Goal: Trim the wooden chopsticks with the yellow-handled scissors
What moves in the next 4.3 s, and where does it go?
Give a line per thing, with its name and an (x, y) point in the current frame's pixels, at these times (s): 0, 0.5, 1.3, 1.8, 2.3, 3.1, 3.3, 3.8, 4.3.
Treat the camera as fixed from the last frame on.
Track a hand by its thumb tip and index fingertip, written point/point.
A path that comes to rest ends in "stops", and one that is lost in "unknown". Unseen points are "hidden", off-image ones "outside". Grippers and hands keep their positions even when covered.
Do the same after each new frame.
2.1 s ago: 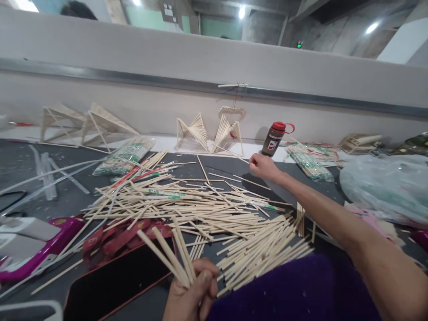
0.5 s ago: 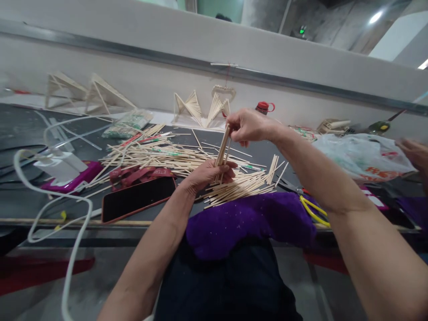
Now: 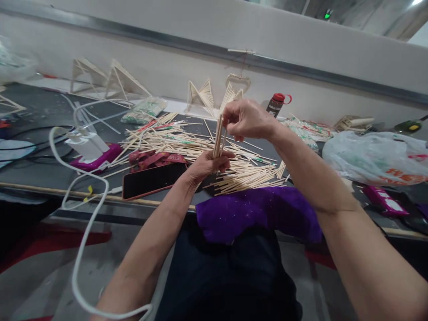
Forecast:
right hand: (229, 132)/(224, 129) (234, 136)/(227, 134) (231, 138)/(224, 133) (231, 137)/(226, 135) (222, 139)/(217, 133) (216, 137)/(222, 140) (216, 135)/(224, 140) (216, 134)/(218, 137) (219, 129)/(221, 133)

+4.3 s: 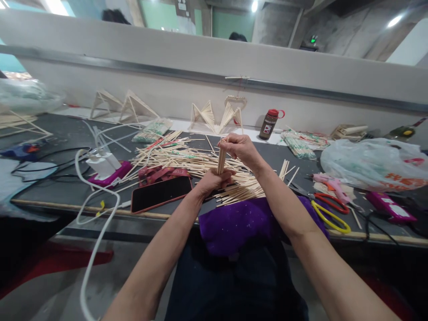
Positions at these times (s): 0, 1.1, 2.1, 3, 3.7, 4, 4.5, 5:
bundle of wooden chopsticks: (221, 162) (232, 159) (225, 164) (218, 162) (216, 164) stops
left hand: (234, 173)/(235, 174) (227, 163)/(229, 161) (231, 166)/(231, 169) (225, 168)/(226, 169) (225, 170)/(224, 169) stops
right hand: (219, 144)/(221, 147) (244, 135)/(244, 138) (229, 144)/(227, 147) (215, 153)/(220, 157) (213, 153)/(216, 157) (211, 156)/(215, 158) (213, 160)/(213, 156) (214, 162)/(215, 162)

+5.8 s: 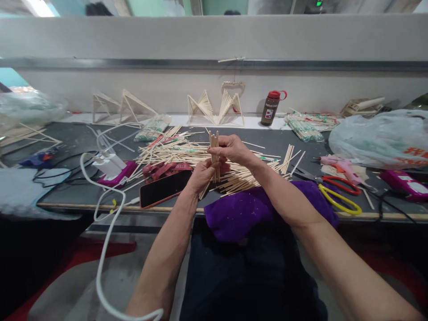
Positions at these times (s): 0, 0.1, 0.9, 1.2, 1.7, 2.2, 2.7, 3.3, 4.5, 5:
bundle of wooden chopsticks: (215, 157) (216, 156) (217, 153) (216, 148) (224, 147) (224, 145) (241, 147) (237, 153) (225, 148) (224, 147)
pile of loose wooden chopsticks: (239, 178) (239, 178) (239, 178) (239, 178) (246, 174) (236, 169) (246, 162) (218, 163) (218, 163) (214, 162)
left hand: (222, 163)/(225, 162) (222, 163)/(224, 161) (227, 157)/(228, 159) (225, 152)/(226, 157) (233, 151)/(232, 156) (233, 151)/(233, 155) (249, 154)/(248, 159) (245, 157)/(244, 161) (231, 150)/(234, 154) (230, 150)/(234, 154)
right hand: (210, 150)/(215, 154) (210, 150)/(216, 154) (212, 145)/(216, 148) (244, 145)/(240, 140) (271, 181)/(260, 169) (249, 168)/(246, 166) (255, 158)/(250, 149) (270, 164)/(272, 159) (256, 148)/(257, 144) (236, 153)/(238, 150)

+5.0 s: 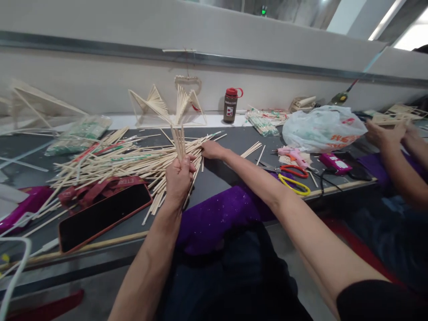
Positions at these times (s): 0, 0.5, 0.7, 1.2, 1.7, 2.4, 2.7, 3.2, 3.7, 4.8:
bundle of wooden chopsticks: (181, 153) (181, 154) (179, 153) (220, 138) (199, 146) (188, 147) (187, 143) (199, 135) (211, 146) (215, 152)
yellow-handled scissors: (286, 180) (286, 180) (286, 180) (286, 180) (286, 180) (286, 180) (286, 180) (286, 180) hidden (308, 183)
small bunch of short sticks: (251, 150) (251, 150) (251, 150) (267, 145) (266, 150) stops
left hand: (189, 156)/(194, 159) (189, 156)/(195, 159) (188, 155)/(194, 159) (227, 139)/(230, 144) (206, 141)/(209, 143) (195, 139)/(198, 142) (193, 136)/(197, 140) (200, 140)/(211, 145) (218, 146)/(222, 149) (223, 149)/(224, 154)

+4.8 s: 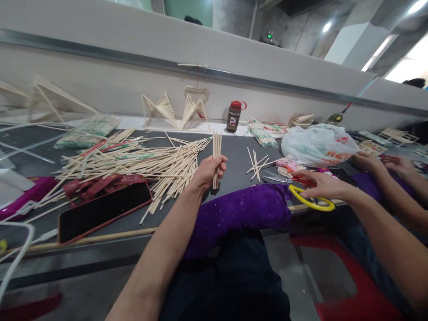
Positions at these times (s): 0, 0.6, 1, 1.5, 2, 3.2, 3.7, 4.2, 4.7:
bundle of wooden chopsticks: (217, 159) (217, 156) (216, 157) (213, 159) (197, 163) (214, 162) (215, 162) (223, 170) (226, 180)
yellow-handled scissors: (302, 194) (276, 188) (249, 146) (248, 159) hidden (261, 170) (262, 168) (288, 178) (268, 171)
single wooden chopstick: hidden hidden hidden hidden hidden hidden hidden (232, 177) (231, 148)
left hand: (224, 157)/(225, 161) (224, 155)/(224, 160) (224, 161)/(223, 167) (220, 166)/(219, 170) (208, 164)/(208, 169) (220, 166)/(219, 171) (221, 165)/(220, 170) (227, 173)/(227, 174) (236, 147)/(235, 148)
right hand: (299, 194)/(289, 176) (272, 197)/(260, 174) (236, 153)/(238, 140) (237, 165)/(236, 150) unknown

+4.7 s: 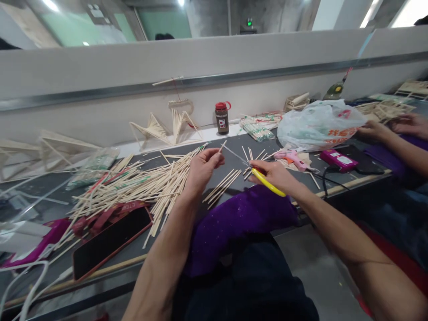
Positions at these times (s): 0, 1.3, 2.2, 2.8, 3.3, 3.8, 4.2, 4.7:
yellow-handled scissors: (255, 173) (240, 179) (243, 178) (237, 175) (236, 172) (237, 169) (243, 170) (241, 169)
single wooden chopstick: (215, 155) (206, 170) (209, 171) (203, 170) (207, 162) (208, 157) (209, 157) (210, 153)
left hand: (220, 153)/(222, 153) (212, 163)/(215, 168) (166, 235)/(169, 236) unknown
right hand: (250, 178)/(247, 167) (237, 178)/(229, 170) (240, 180)/(234, 171) (235, 175)/(230, 164) (232, 172)/(229, 160) (233, 170)/(231, 159) (239, 171)/(236, 159) (237, 169)/(235, 158)

